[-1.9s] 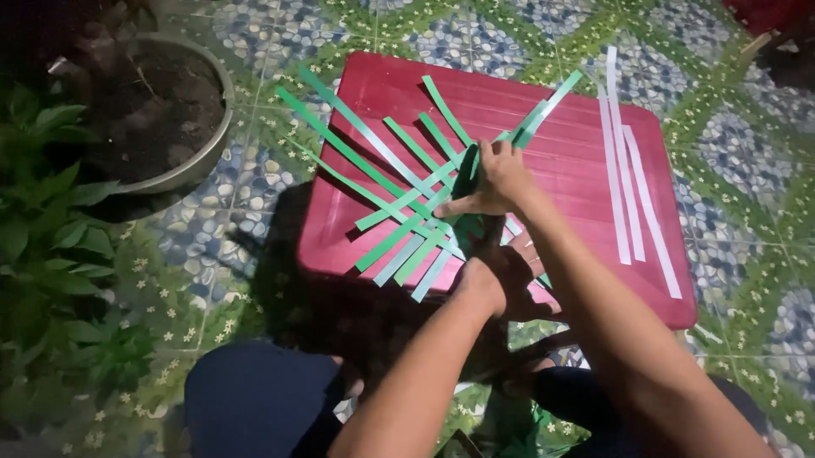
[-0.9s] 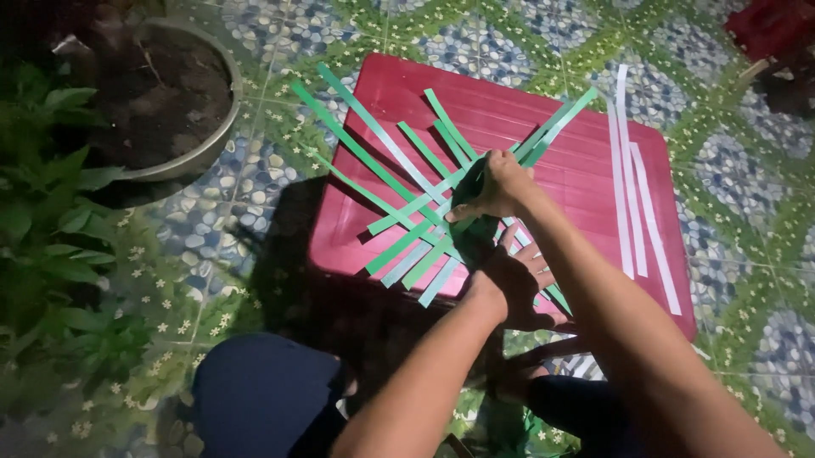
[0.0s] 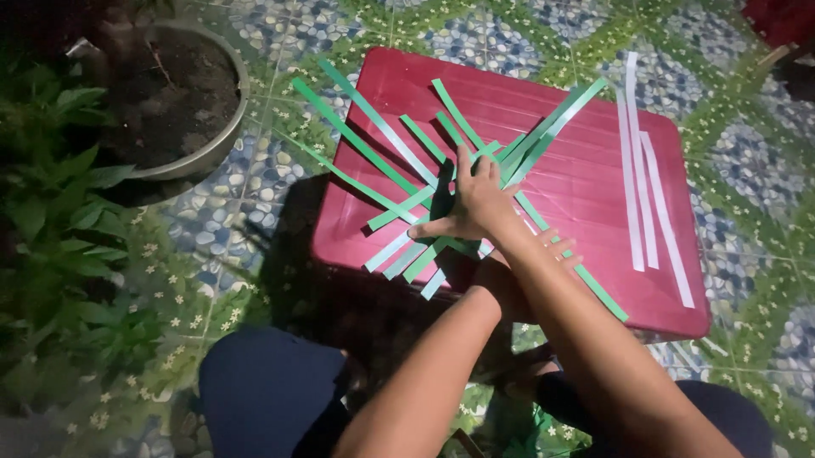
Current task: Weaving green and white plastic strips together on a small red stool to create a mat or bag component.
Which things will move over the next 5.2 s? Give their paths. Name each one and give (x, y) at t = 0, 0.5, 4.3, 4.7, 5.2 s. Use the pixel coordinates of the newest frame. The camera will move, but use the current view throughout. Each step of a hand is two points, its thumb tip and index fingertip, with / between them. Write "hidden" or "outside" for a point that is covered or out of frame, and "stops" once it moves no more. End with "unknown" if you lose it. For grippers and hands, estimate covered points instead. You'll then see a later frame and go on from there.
dark green plastic strip: hidden hidden hidden outside (682, 279)
left hand: (541, 287)/(538, 274) (545, 290)/(543, 273) (296, 361)/(284, 346) (303, 375)/(297, 356) (332, 410)/(336, 390)
right hand: (408, 239)/(462, 149) (428, 237)/(458, 156) unknown

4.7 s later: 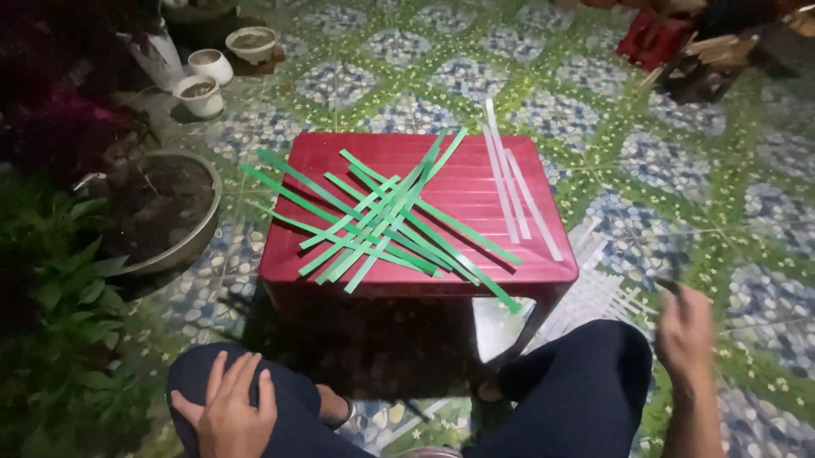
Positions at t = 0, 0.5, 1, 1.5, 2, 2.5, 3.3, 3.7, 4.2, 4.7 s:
dark green plastic strip: (675, 291) (534, 236) (521, 233) (504, 307) (447, 362) (428, 337) (428, 273) (438, 342) (438, 330) (423, 352)
left hand: (267, 369)/(263, 360) (288, 386)/(290, 372) (263, 390)/(252, 366) (247, 359)/(191, 346) (236, 343)/(176, 346) (227, 330)/(203, 351) (218, 329)/(197, 346) (224, 334)/(199, 341) (243, 353)/(209, 338) (256, 364)/(219, 347)
right hand: (670, 296)/(657, 280) (506, 233)/(485, 221) (480, 219)/(470, 211) (439, 307)/(432, 306) (398, 376)/(388, 362) (394, 339)/(385, 330) (384, 268)/(385, 257) (409, 291)/(401, 315) (422, 283)/(411, 301) (395, 328)/(407, 346)

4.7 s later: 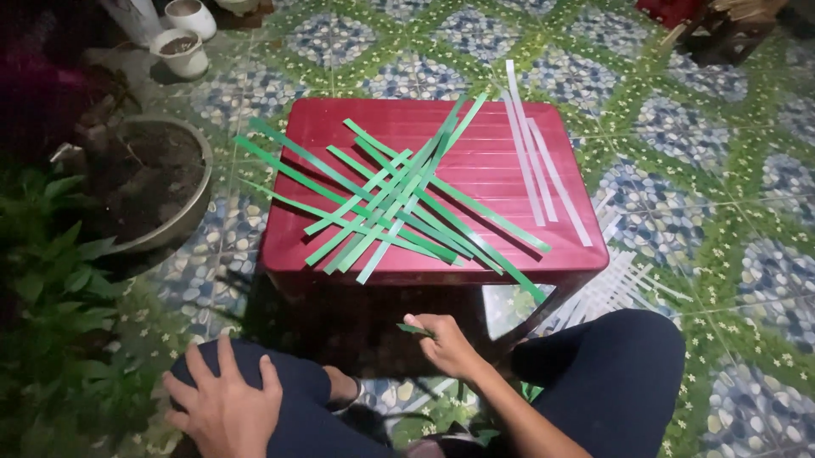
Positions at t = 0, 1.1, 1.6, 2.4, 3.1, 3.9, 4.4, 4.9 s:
dark green plastic strip: (443, 350) hidden (443, 363) (449, 402) (427, 434) (430, 431) stops
left hand: (264, 365)/(223, 347) (229, 335)/(182, 342) unknown
right hand: (412, 325)/(426, 344) (459, 366)/(452, 362) (440, 371)/(446, 358) (448, 398)/(438, 383) (424, 447)/(419, 428) (434, 436)/(426, 421) (431, 435)/(423, 415) (444, 416)/(428, 411)

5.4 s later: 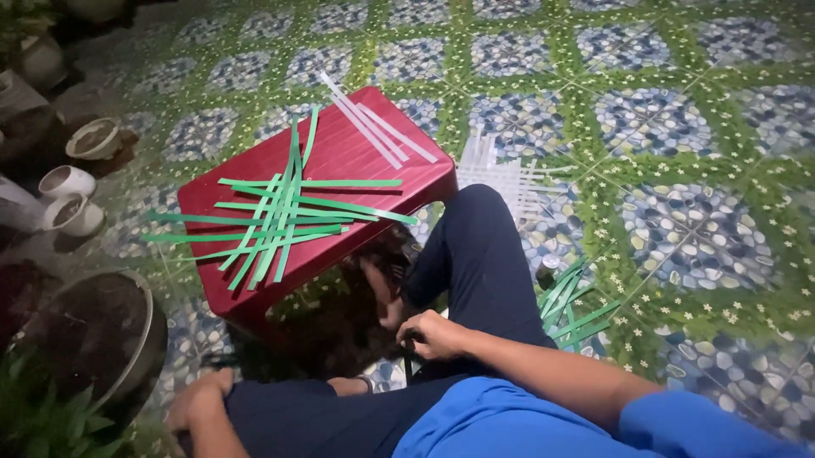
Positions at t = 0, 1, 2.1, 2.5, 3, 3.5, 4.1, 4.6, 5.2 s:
dark green plastic strip: (409, 356) (404, 362) (402, 338) (394, 299) (367, 291) (368, 270) (361, 190) (335, 155) (357, 154)
right hand: (410, 341)/(397, 345) (402, 349)/(391, 350) (402, 312)/(398, 313) (408, 267)/(406, 260) (381, 259)/(382, 261) (361, 266)/(354, 273) (360, 188)/(357, 201) (320, 160)/(313, 148) (322, 161)/(311, 153)

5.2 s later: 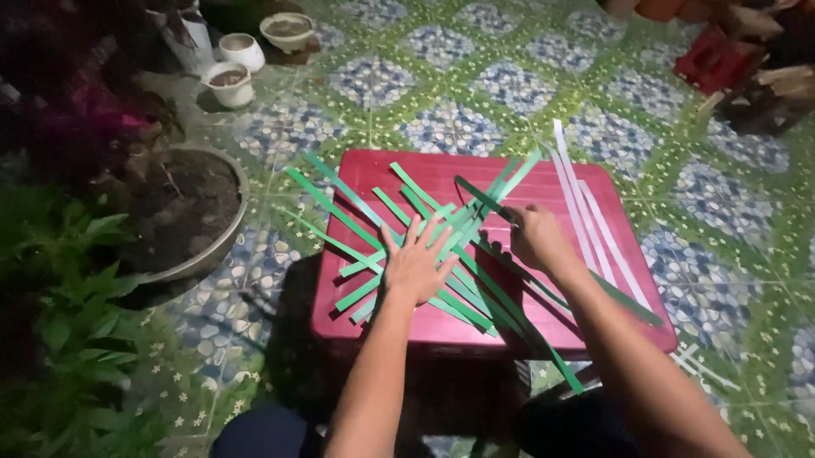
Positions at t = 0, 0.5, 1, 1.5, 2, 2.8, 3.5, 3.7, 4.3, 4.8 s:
woven lattice of green plastic strips: (430, 252) (430, 253) (427, 253) (426, 253) (431, 253) (431, 253) (417, 257) (413, 257) (415, 261) (416, 262)
dark green plastic strip: (558, 252) (618, 271) (585, 245) (573, 272) (601, 285) (543, 218) (458, 212) (452, 218) (441, 230) (438, 235)
left hand: (458, 259)/(452, 230) (457, 262)/(451, 231) (455, 261)/(453, 232) (457, 260)/(453, 231) (469, 289)/(467, 248) (437, 275)/(405, 240) (421, 278)/(383, 254) (419, 277)/(382, 254) (412, 279)/(387, 263) (414, 277)/(374, 258)
right hand: (512, 230)/(505, 212) (558, 251)/(547, 238) (534, 226)/(528, 209) (558, 274)/(552, 254) (588, 284)/(587, 266) (512, 213)/(509, 193) (412, 246)/(406, 212) (404, 249)/(409, 225) (412, 251)/(425, 240) (414, 249)/(424, 241)

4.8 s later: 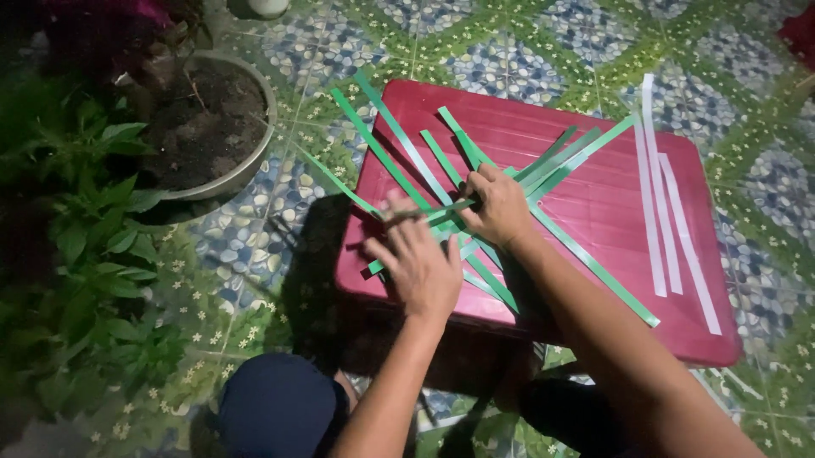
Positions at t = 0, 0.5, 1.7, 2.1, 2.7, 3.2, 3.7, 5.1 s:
woven lattice of green plastic strips: (465, 220) (461, 226) (453, 233) (455, 235) (471, 233) (470, 237) (472, 235) (463, 238)
dark green plastic strip: (488, 191) (499, 188) (482, 197) (484, 198) (469, 214) (501, 217) (499, 219) (507, 209)
left hand: (457, 236)/(415, 208) (458, 252)/(386, 231) (441, 282)/(399, 230) (436, 257)/(402, 228) (430, 251)/(413, 217) (429, 245)/(413, 211) (428, 248)/(412, 213) (427, 252)/(403, 216)
right hand: (457, 202)/(470, 195) (451, 210)/(467, 195) (408, 227)/(406, 204) (414, 225)/(407, 202) (441, 227)/(426, 204) (473, 242)/(444, 213) (449, 262)/(439, 222) (463, 229)/(454, 194)

